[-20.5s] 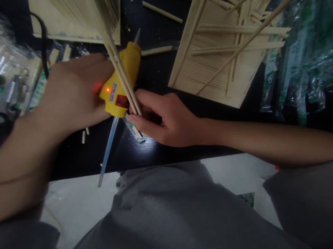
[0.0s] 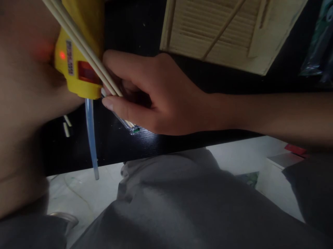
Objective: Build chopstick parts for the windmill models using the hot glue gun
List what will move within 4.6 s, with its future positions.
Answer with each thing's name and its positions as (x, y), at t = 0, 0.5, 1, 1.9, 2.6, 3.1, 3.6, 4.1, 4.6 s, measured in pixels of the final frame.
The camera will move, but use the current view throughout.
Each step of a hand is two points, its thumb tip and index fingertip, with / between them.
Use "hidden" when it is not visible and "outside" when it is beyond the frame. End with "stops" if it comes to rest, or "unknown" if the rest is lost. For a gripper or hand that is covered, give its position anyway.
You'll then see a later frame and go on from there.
yellow hot glue gun: hidden hidden (91, 39) (92, 44) (93, 45) (40, 12) hidden (11, 29) (36, 42)
glued pair of chopsticks: (83, 47) (98, 66) (63, 7) (59, 14) (46, 28) (65, 31) (74, 14) hidden hidden
right hand: (107, 102)/(118, 99) (106, 98)/(118, 92) (104, 95)/(110, 95) (96, 102)/(114, 105) (88, 105)/(135, 114) (79, 102)/(120, 118) (69, 80)/(102, 106) unknown

